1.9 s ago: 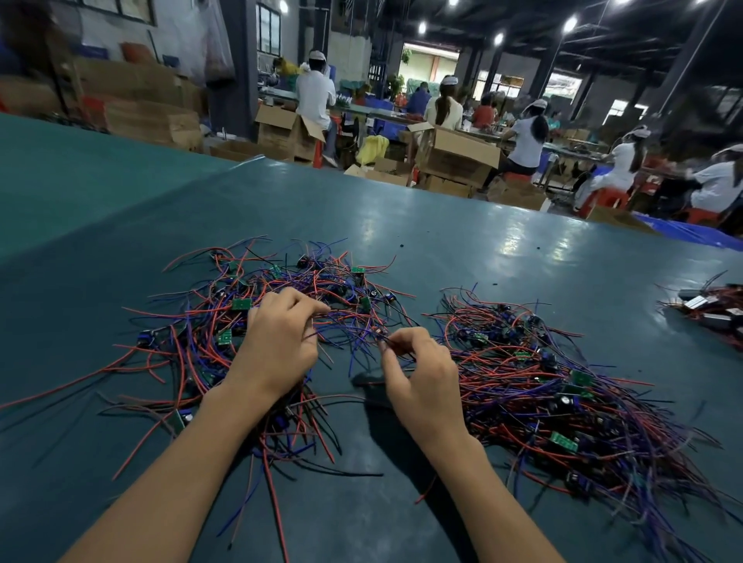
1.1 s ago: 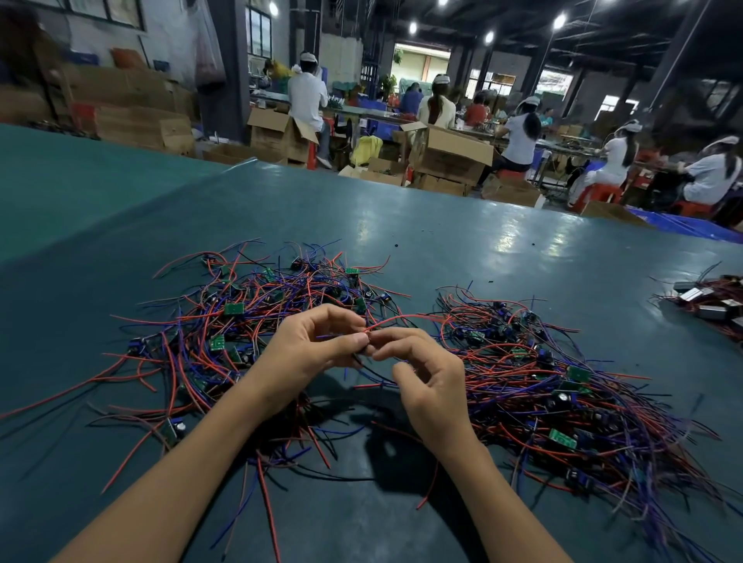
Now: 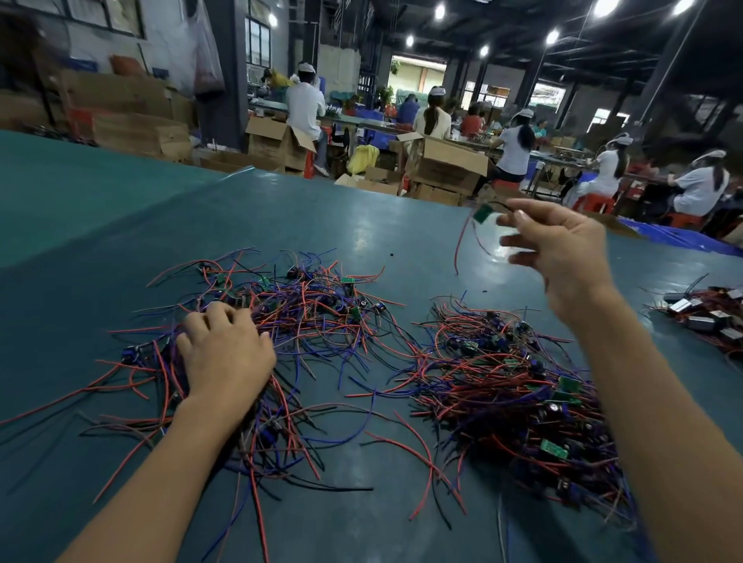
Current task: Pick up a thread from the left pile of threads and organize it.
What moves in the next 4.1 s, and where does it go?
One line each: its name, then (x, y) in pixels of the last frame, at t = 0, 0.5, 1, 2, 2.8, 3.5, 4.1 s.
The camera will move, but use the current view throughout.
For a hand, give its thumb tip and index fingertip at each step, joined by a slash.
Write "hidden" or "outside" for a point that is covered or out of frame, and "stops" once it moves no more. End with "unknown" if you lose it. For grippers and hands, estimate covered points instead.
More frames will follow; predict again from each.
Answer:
small circuit board with colored wires: (249, 317) (266, 315) (356, 345) (334, 304) (360, 345) (360, 343) (361, 363)
left hand: (261, 332)/(240, 317) (277, 323)/(265, 317) (369, 344)/(372, 328) (336, 312)/(338, 296) (359, 325)/(373, 332) (355, 326)/(367, 334) (363, 344)/(360, 351)
right hand: (516, 220)/(506, 208) (515, 298)/(513, 283) (370, 348)/(361, 339) (443, 324)/(427, 316) (349, 361)/(331, 369) (352, 359)/(334, 377) (364, 361)/(356, 372)

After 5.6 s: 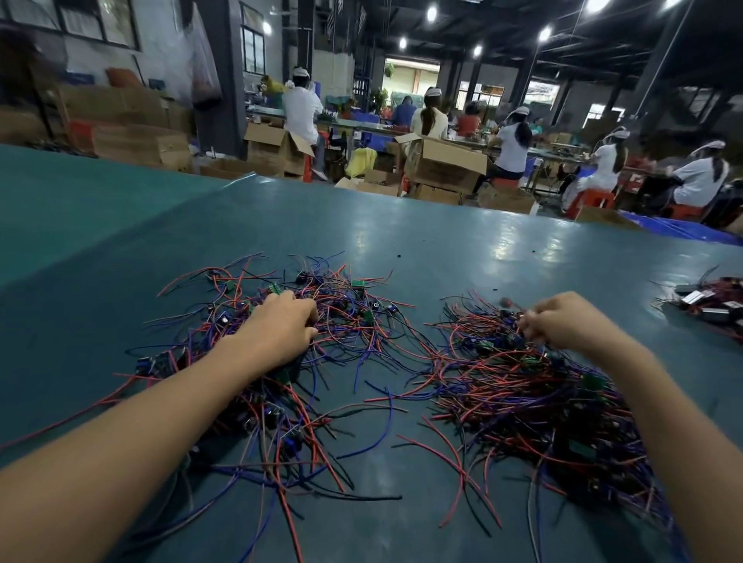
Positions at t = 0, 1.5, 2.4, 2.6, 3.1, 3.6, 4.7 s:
small circuit board with colored wires: hidden (362, 326) (379, 364) (349, 340) (323, 317) (340, 309) (320, 308)
left hand: (319, 330)/(313, 318) (374, 332)/(364, 314) (392, 369)/(385, 352) (363, 343)/(353, 331) (328, 321)/(322, 300) (338, 294)/(374, 305) (315, 296)/(333, 305)
right hand: (529, 322)/(525, 336) (401, 357)/(394, 350) (394, 351)/(395, 356) (410, 340)/(404, 346) (423, 338)/(410, 330) (401, 349)/(382, 342) (354, 382)/(344, 406)

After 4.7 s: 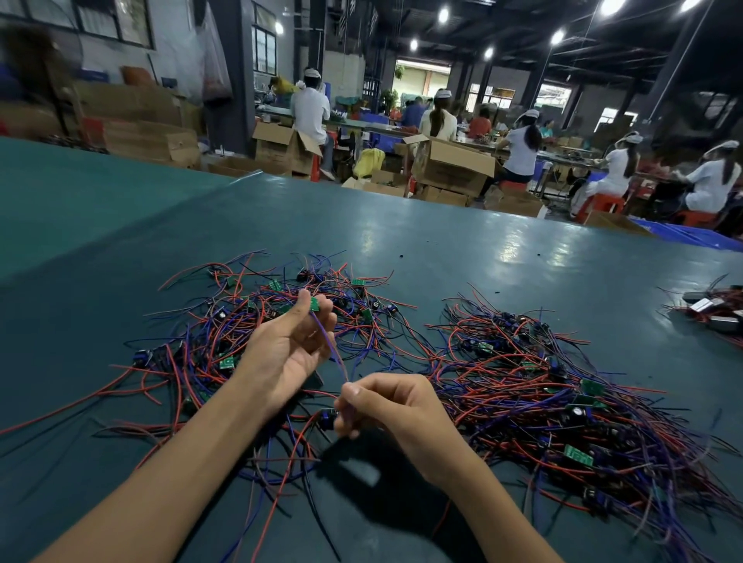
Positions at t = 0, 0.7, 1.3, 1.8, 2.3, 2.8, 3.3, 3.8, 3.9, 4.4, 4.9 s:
small circuit board with colored wires: (315, 305) (371, 339) (406, 338) (577, 370) stops
small circuit board with colored wires: hidden hidden hidden hidden hidden (361, 317) (401, 259) (400, 309) (395, 346) (378, 357) (389, 395)
left hand: (311, 293)/(330, 302) (376, 354)/(365, 329) (353, 326)/(351, 347) (272, 336)/(266, 309) (300, 322)/(296, 317) (335, 339)/(313, 359) (329, 335)/(307, 357) (324, 304)/(342, 316) (347, 315)/(363, 332) (385, 358)/(389, 342) (387, 405)/(374, 409)
right hand: (346, 381)/(335, 405) (395, 351)/(379, 343) (434, 330)/(424, 331) unknown

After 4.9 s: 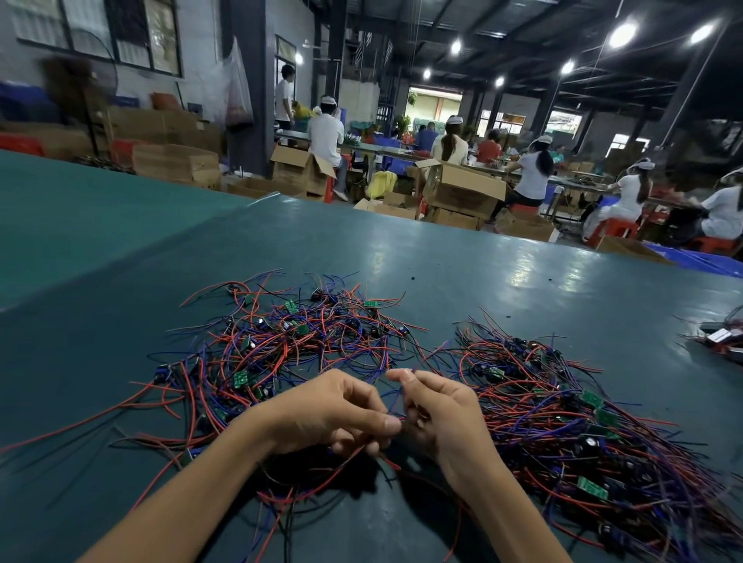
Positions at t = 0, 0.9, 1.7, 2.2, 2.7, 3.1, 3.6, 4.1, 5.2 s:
small circuit board with colored wires: (401, 418) (378, 375) (346, 347) (341, 331) (338, 326) (367, 346) (441, 343) (617, 423) hidden
left hand: (399, 428)/(385, 431) (389, 382)/(389, 382) (359, 337)/(355, 358) (340, 324)/(362, 333) (341, 318)/(365, 328) (361, 339)/(368, 354) (387, 367)/(384, 377) (308, 324)/(304, 332) (335, 332)/(318, 367)
right hand: (402, 373)/(388, 374) (444, 348)/(423, 346) (358, 400)/(345, 421) (357, 397)/(336, 432) (377, 379)/(352, 410) (388, 369)/(367, 362) (457, 335)/(448, 338) (622, 431)/(615, 438) (365, 371)/(361, 359)

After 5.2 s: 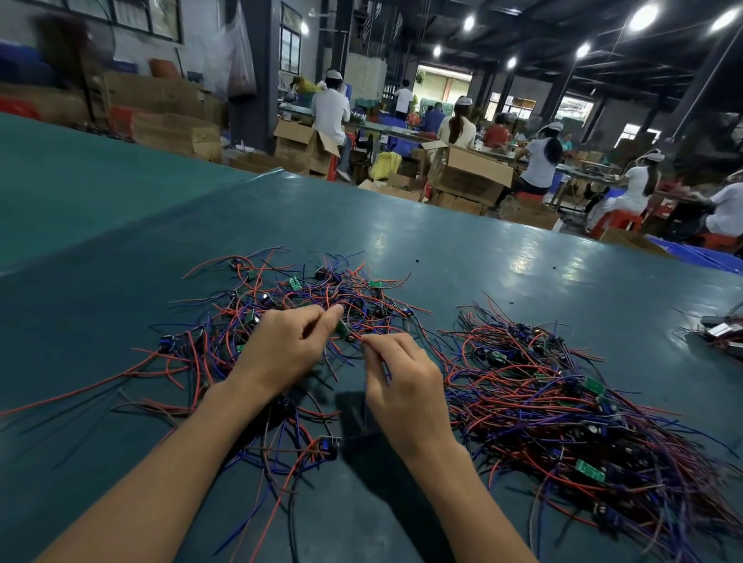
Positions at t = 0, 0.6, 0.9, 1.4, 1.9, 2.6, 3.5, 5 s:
small circuit board with colored wires: (342, 330) (350, 318) (359, 326) (364, 329) (360, 350) (340, 391) (365, 331) (388, 330)
left hand: (341, 309)/(322, 343) (339, 314)/(359, 306) (352, 326)/(371, 316) (363, 364)/(376, 322) (366, 321)/(378, 324) (304, 282)/(308, 308) (364, 318)/(369, 332) (376, 326)/(380, 288)
right hand: (370, 349)/(366, 337) (363, 343)/(351, 359) (364, 343)/(356, 353) (372, 336)/(358, 345) (358, 336)/(353, 350) (331, 378)/(331, 394) (360, 335)/(336, 355) (400, 329)/(393, 324)

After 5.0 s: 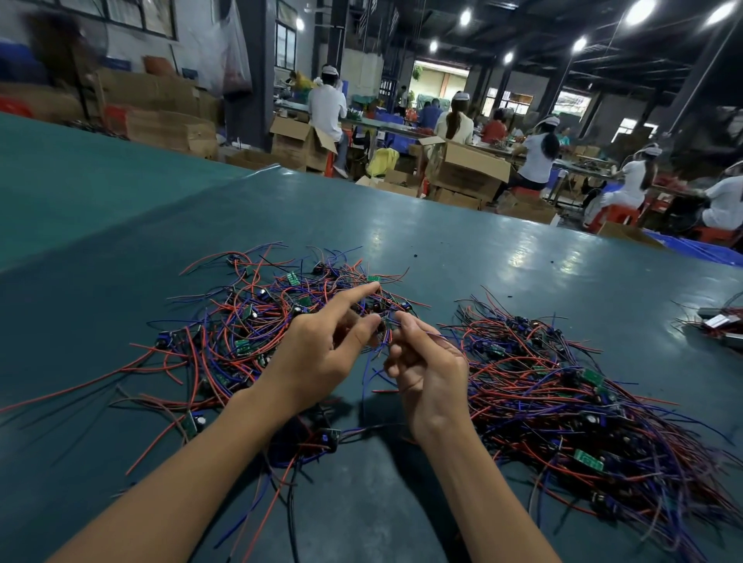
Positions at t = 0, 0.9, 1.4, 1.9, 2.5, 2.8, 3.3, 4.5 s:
small circuit board with colored wires: (387, 323) (603, 387) hidden hidden hidden hidden hidden hidden
small circuit board with colored wires: hidden hidden hidden (285, 284) (402, 350) (394, 337) (372, 334) (325, 293)
left hand: (375, 319)/(378, 281) (287, 319)/(265, 291) (264, 315)/(247, 312) (275, 289)/(280, 251) (392, 355)/(421, 315) (390, 339)/(398, 319) (377, 346)/(385, 319) (321, 288)/(339, 289)
right hand: (398, 322)/(391, 317) (620, 377)/(619, 385) (556, 306)/(576, 283) (398, 367)/(391, 347) (407, 341)/(396, 335) (425, 332)/(422, 330) (480, 319)/(470, 308) (361, 370)/(360, 397)

